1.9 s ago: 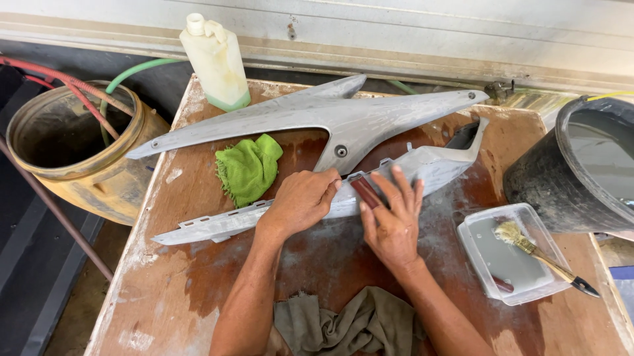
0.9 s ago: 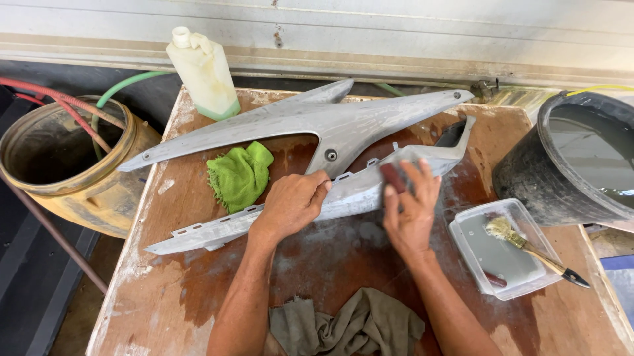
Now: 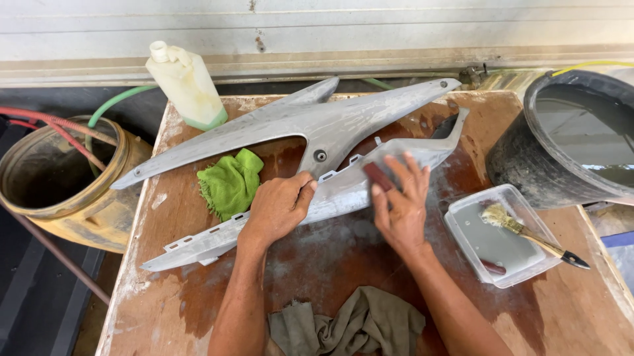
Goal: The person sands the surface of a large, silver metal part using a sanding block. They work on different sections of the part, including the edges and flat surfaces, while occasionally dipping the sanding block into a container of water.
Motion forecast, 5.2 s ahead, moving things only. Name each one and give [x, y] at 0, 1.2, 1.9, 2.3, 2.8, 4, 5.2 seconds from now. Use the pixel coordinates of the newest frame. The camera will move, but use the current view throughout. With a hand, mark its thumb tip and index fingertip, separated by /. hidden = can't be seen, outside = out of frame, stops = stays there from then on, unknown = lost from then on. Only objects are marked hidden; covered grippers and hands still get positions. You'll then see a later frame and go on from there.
dark red sanding block: [378, 178] [389, 167] [379, 169] [368, 175] [366, 177] [352, 191] [371, 177]
right hand: [374, 183]/[373, 182] [382, 176]/[382, 175] [376, 178]/[374, 173] [366, 181]/[365, 185] [363, 182]/[363, 182] [346, 197]/[346, 191] [366, 185]/[365, 183]

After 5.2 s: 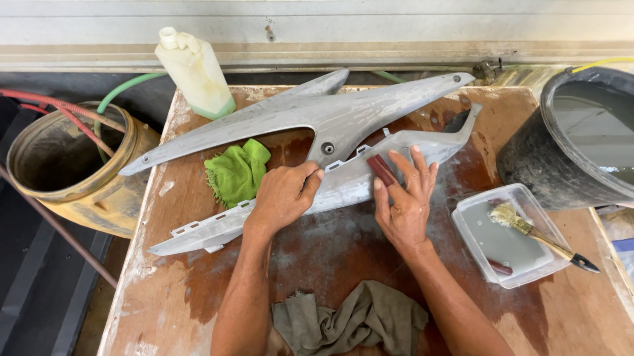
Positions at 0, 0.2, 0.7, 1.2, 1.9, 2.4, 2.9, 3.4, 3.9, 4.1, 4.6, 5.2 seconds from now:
long silver fairing panel with slotted tabs: [331, 188] [329, 189] [322, 192] [318, 193] [317, 196] [319, 197] [327, 190] [333, 187] [335, 182] stops
dark red sanding block: [382, 171] [355, 189] [349, 191] [354, 185] [351, 186] [347, 189] [379, 172] [395, 160] [427, 149] [404, 158] [413, 154] [423, 154]
right hand: [377, 180]/[376, 178] [349, 197]/[348, 192] [352, 188]/[352, 184] [348, 189]/[349, 187] [345, 192]/[345, 188] [342, 194]/[343, 193] [374, 179]/[371, 177] [389, 168]/[386, 164] [422, 156]/[414, 161] [397, 165]/[393, 170] [407, 163]/[400, 154] [417, 165]/[413, 153]

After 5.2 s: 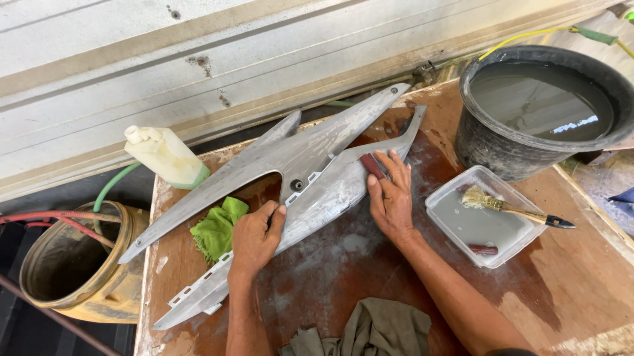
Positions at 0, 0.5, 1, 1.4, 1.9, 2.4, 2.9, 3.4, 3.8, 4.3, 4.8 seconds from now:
long silver fairing panel with slotted tabs: [302, 213] [301, 211] [303, 211] [305, 211] [306, 211] [304, 211] [304, 210] [306, 211] [310, 213] [322, 222] [327, 227]
dark red sanding block: [373, 167] [352, 185] [336, 206] [342, 201] [334, 209] [323, 216] [323, 216] [352, 186] [365, 176] [376, 181] [388, 191]
left hand: [281, 209]/[279, 224] [280, 208]/[277, 224] [279, 208]/[277, 222] [279, 206]/[276, 222] [278, 206]/[275, 223] [277, 206]/[275, 223] [277, 206]/[274, 222] [279, 208]/[276, 224] [291, 218]/[284, 225] [302, 241]/[291, 241] [310, 267]/[303, 261]
right hand: [371, 178]/[365, 168] [350, 195]/[345, 183] [332, 215]/[328, 202] [339, 212]/[335, 198] [331, 217]/[327, 205] [321, 227]/[318, 220] [322, 224]/[320, 218] [353, 193]/[347, 185] [365, 186]/[360, 181] [376, 193]/[369, 184] [391, 206]/[390, 214]

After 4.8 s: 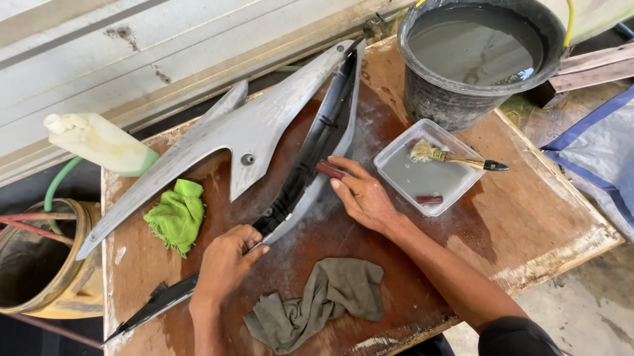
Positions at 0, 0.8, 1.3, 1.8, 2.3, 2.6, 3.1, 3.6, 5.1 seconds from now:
dark red sanding block: [331, 170] [387, 153] hidden hidden hidden hidden hidden hidden [422, 162]
left hand: [263, 253]/[256, 247] [322, 211]/[319, 198] [413, 180]/[410, 168] [414, 189]/[406, 184] [417, 190]/[409, 184] [417, 191]/[409, 184] [412, 189]/[409, 180] [413, 187]/[406, 181] [385, 195]/[387, 175]
right hand: [334, 185]/[336, 192] [388, 163]/[379, 158] [430, 184]/[434, 184] [435, 180]/[439, 187] [433, 181]/[442, 182] [433, 177]/[440, 182] [428, 187]/[432, 189] [429, 183]/[436, 185] [420, 173]/[436, 176]

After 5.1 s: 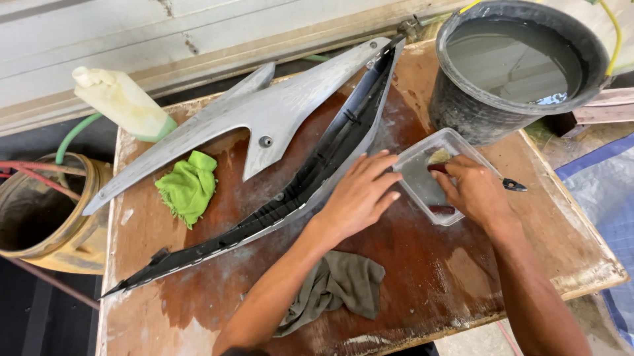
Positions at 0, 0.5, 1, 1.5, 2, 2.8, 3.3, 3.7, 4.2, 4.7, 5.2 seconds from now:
long silver fairing panel with slotted tabs: [300, 198] [302, 199] [298, 202] [284, 188] [279, 179] [282, 174] [280, 174] [289, 182] [293, 179] [291, 183] [282, 189]
dark red sanding block: [438, 168] [354, 183] [344, 165] [318, 155] [302, 136] [301, 132] [298, 128] [300, 130] [300, 148] [299, 152] [301, 155]
left hand: [396, 195]/[401, 176] [313, 215]/[309, 194] [287, 195]/[292, 197] [263, 163]/[265, 185] [254, 148]/[259, 158] [279, 200]/[251, 155] [261, 209]/[236, 172] [269, 213]/[245, 185] [273, 210]/[249, 187] [277, 212]/[249, 187] [243, 202]/[244, 182]
right hand: [434, 179]/[450, 185] [351, 194]/[365, 199] [337, 176]/[339, 183] [317, 167]/[309, 156] [299, 146]/[294, 136] [297, 142]/[295, 130] [295, 138]/[294, 131] [297, 140]/[299, 140] [297, 158]/[295, 148] [296, 162]/[293, 149] [298, 165]/[294, 151]

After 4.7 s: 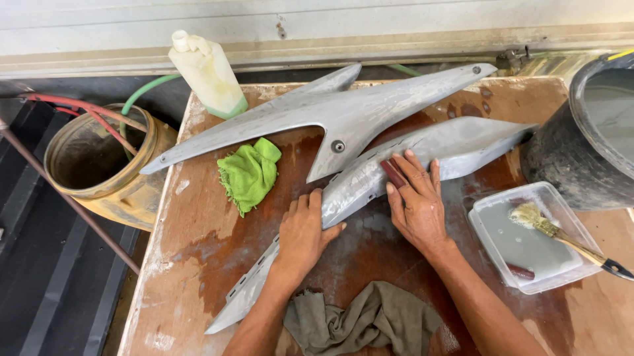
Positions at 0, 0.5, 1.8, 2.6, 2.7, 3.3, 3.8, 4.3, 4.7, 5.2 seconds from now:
dark red sanding block: [393, 173] [391, 176] [408, 165] [410, 181] [410, 180] [382, 189] [411, 175] [406, 177] [394, 186] [373, 201]
left hand: [343, 227]/[318, 192] [321, 212]/[319, 187] [336, 233]/[324, 185] [336, 233]/[317, 175] stops
right hand: [387, 183]/[386, 168] [385, 186]/[385, 169] [404, 178]/[405, 159] [403, 192]/[402, 172] [403, 191]/[402, 171] [378, 199]/[375, 177] [405, 183]/[405, 163] [401, 187]/[402, 173] [388, 193]/[387, 181] [373, 211]/[369, 194]

